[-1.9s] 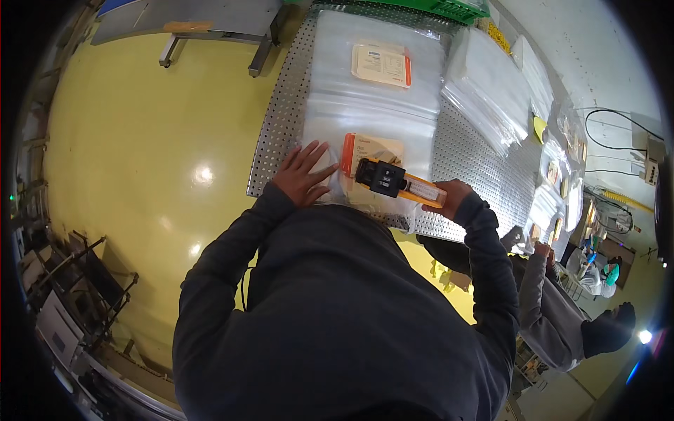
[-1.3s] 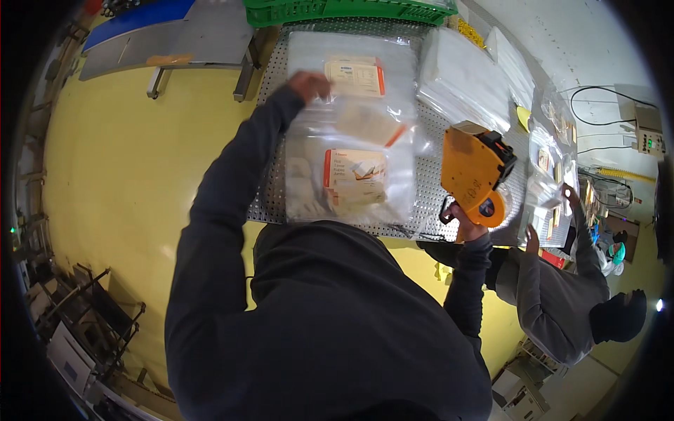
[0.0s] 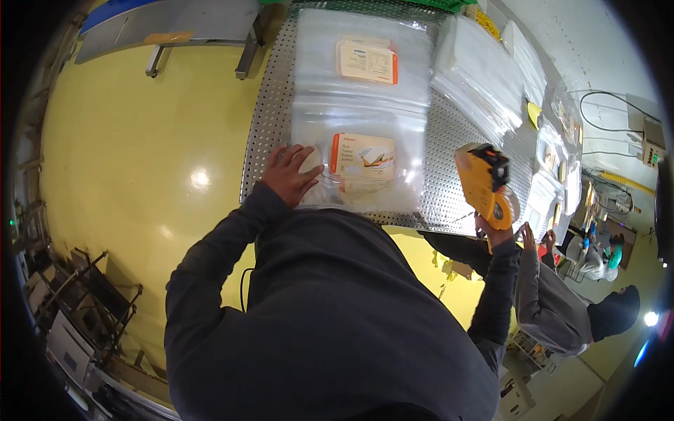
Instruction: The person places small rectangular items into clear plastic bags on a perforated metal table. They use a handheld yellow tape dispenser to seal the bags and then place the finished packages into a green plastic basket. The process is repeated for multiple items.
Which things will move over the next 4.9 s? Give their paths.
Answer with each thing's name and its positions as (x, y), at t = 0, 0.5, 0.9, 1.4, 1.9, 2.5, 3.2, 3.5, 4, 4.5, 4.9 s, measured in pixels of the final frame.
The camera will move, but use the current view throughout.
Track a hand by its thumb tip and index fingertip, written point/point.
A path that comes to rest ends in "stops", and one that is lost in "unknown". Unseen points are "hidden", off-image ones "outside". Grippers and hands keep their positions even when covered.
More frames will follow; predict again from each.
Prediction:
yellow handheld label gun: (487, 185) (428, 170) (394, 182) (445, 179) (443, 175) (410, 170) (374, 214) (375, 225) (378, 235) stops
clear plastic bag with printed label: (360, 159) (366, 65) (365, 60) stops
left hand: (316, 182)/(319, 166) (296, 23)/(287, 20) (312, 188)/(320, 162) (311, 186)/(319, 161) (349, 181)/(360, 161) (365, 176)/(374, 141) (360, 176)/(366, 172) (359, 161)/(377, 187) (365, 196)/(382, 172) (367, 271)/(376, 169) (368, 264)/(358, 161)
right hand: (478, 219)/(482, 204) (429, 210)/(436, 192) (420, 209)/(426, 193) (449, 215)/(457, 203) (421, 203)/(429, 199) (412, 219)/(420, 200) (383, 246)/(386, 222) (391, 245)/(397, 234) (394, 253)/(398, 235) stops

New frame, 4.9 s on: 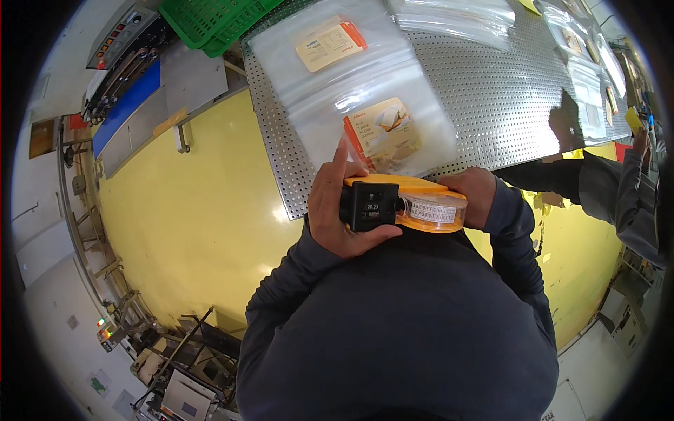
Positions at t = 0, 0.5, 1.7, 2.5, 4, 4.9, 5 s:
yellow handheld label gun: (403, 205) (403, 206) (406, 208) (395, 175) (440, 184) (488, 103) (486, 104)
left hand: (401, 235)/(337, 141) (383, 213)/(352, 145) (383, 215)/(360, 149) (377, 206)/(343, 109) (350, 172)/(351, 176) (355, 172)/(346, 144) (357, 176)/(347, 149)
right hand: (441, 213)/(442, 195) (441, 215)/(440, 195) (442, 215)/(441, 198) (433, 203)/(428, 178) (441, 185)/(433, 172) (487, 141)/(502, 128) (484, 141)/(500, 127)

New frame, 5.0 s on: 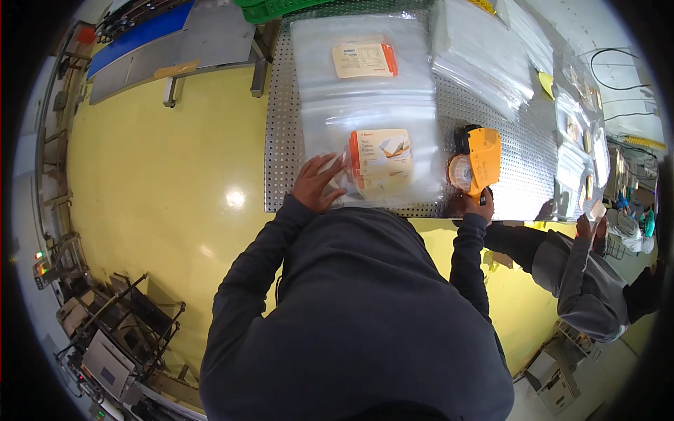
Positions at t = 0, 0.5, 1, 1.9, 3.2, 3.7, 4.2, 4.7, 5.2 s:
yellow handheld label gun: (477, 161) (477, 158) (478, 160) (478, 160) (478, 160) (475, 160) (494, 170) (492, 197) (487, 197)
clear plastic bag with printed label: (376, 155) (375, 152) (375, 152) (375, 152) (375, 152) (375, 152) (375, 152) (375, 154) (369, 57)
small white sticker: hidden hidden hidden (397, 166) (384, 160) hidden hidden hidden hidden
left hand: (344, 188)/(344, 161) (340, 172)/(339, 144) (278, 37)/(256, 36) (383, 181)/(392, 170) (355, 181)/(368, 162) (354, 173)/(358, 161) (342, 191)/(348, 168) (340, 169)/(338, 163) (327, 45)/(324, 34)
right hand: (463, 191)/(481, 184) (478, 184)/(496, 184) (488, 168)/(505, 168) (405, 164)/(403, 160) (395, 160)/(404, 163) (460, 195)/(478, 189) (463, 201)/(470, 188) (455, 213)/(459, 208) (453, 214)/(456, 208)

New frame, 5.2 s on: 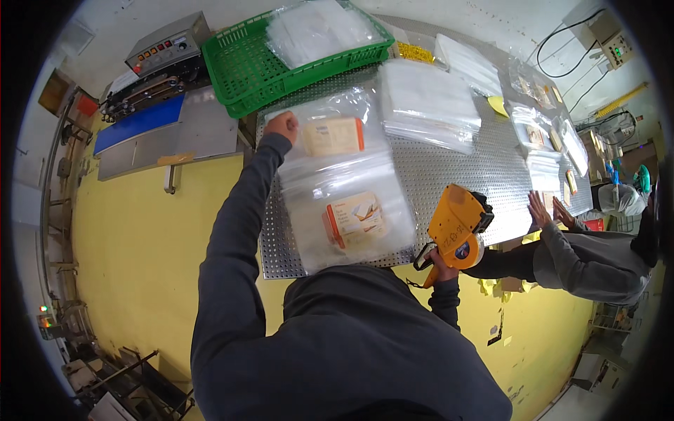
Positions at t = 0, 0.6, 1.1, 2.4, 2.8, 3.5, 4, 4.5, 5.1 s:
yellow handheld label gun: (458, 227) (458, 216) (409, 219) (409, 223) (399, 235) (423, 221) (387, 226) (459, 173) (385, 225)
clear plastic bag with printed label: hidden hidden hidden (352, 220) (352, 220) (326, 140) (318, 129) (318, 129) hidden
clear plastic bag with printed label: hidden hidden hidden hidden hidden (353, 216) (353, 216) (352, 217) (330, 150)
left hand: (297, 130)/(293, 121) (321, 258)/(314, 231) (325, 255)/(323, 232) (280, 153)/(271, 145) (321, 258)/(326, 233) (275, 155)/(274, 153) (324, 258)/(327, 233) (314, 206)/(317, 207) (323, 257)/(325, 235)
right hand: (434, 253)/(437, 247) (433, 249)/(440, 235) (433, 232)/(432, 215) (434, 242)/(432, 229) (431, 237)/(429, 222) (455, 232)/(447, 212) (422, 223)/(421, 208) (472, 206)/(470, 189) (421, 227)/(422, 215)

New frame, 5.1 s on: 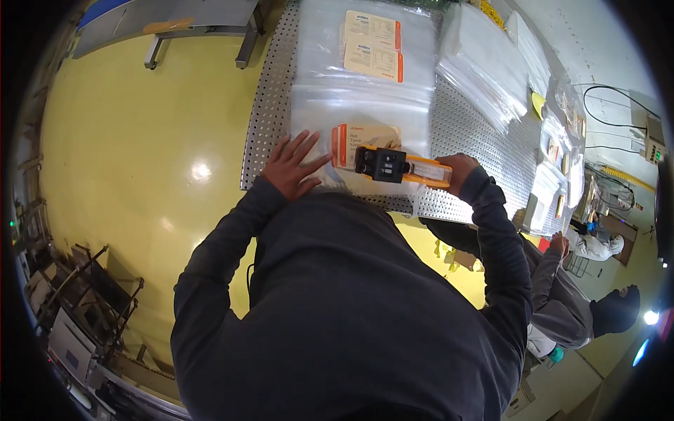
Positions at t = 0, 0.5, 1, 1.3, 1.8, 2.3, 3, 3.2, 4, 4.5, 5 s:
yellow handheld label gun: (401, 167) (493, 141) (410, 173) (424, 160) (476, 145) (395, 176) (458, 157) (409, 179) (458, 153) (404, 159) (389, 155)
clear plastic bag with printed label: (363, 143) (367, 143) (374, 72) (374, 72) hidden hidden hidden hidden hidden hidden hidden
clear plastic bag with printed label: hidden hidden (364, 147) (364, 147) (370, 40) (366, 53) hidden hidden hidden hidden hidden
clear plastic bag with printed label: hidden hidden hidden hidden (363, 147) (363, 147) (366, 45) (367, 45) (367, 45) hidden hidden
clear plastic bag with printed label: hidden hidden hidden hidden hidden hidden (364, 148) (364, 148) (365, 148) (350, 46) (361, 43)
left hand: (317, 178)/(328, 154) (324, 115)/(322, 117) (318, 157)/(323, 135) (315, 174)/(330, 154) (304, 20)/(302, 19) (315, 180)/(324, 153) (318, 25)/(314, 28) (316, 74)/(307, 56) (308, 154)/(312, 147) (267, 36)/(264, 35) (312, 167)/(314, 145)
right hand: (433, 183)/(438, 171) (481, 176)/(490, 160) (439, 187)/(438, 172) (447, 183)/(458, 167) (467, 183)/(480, 165) (431, 187)/(429, 173) (460, 195)/(469, 179) (440, 198)/(439, 181) (454, 193)/(464, 173) (412, 197)/(421, 183) (407, 191)/(413, 172)

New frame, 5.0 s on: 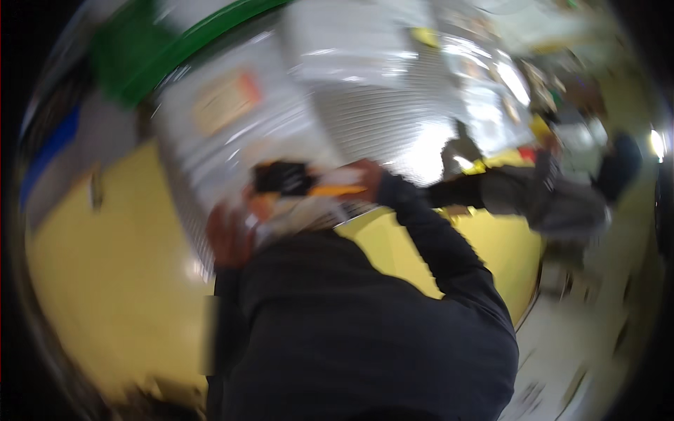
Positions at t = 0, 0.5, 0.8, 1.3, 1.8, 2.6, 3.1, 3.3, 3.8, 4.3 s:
yellow handheld label gun: (305, 180) (337, 179) (347, 166) (376, 114) (342, 183) (419, 119) (386, 149) (391, 155) (369, 159) (335, 189)
clear plastic bag with printed label: (284, 202) (284, 202) (284, 202) (248, 118) (224, 124) (224, 124) hidden hidden hidden hidden
clear plastic bag with printed label: hidden hidden hidden (278, 191) (278, 191) (278, 191) (244, 107) (233, 105) stops
left hand: (251, 229)/(240, 212) (261, 229)/(250, 205) (260, 228)/(253, 206) (207, 115)/(206, 122) (251, 224)/(235, 201) (251, 211)/(247, 196) (209, 90)/(210, 102) (183, 99)/(192, 104) (222, 162)/(213, 140) (263, 232)/(252, 206)
right hand: (339, 200)/(335, 181) (366, 190)/(363, 167) (379, 174)/(384, 153) (384, 162)/(384, 141) (375, 182)/(366, 171) (417, 162)/(416, 144) (374, 190)/(375, 178) (378, 193)/(379, 182) (373, 196)/(374, 176) (370, 189)/(361, 177)

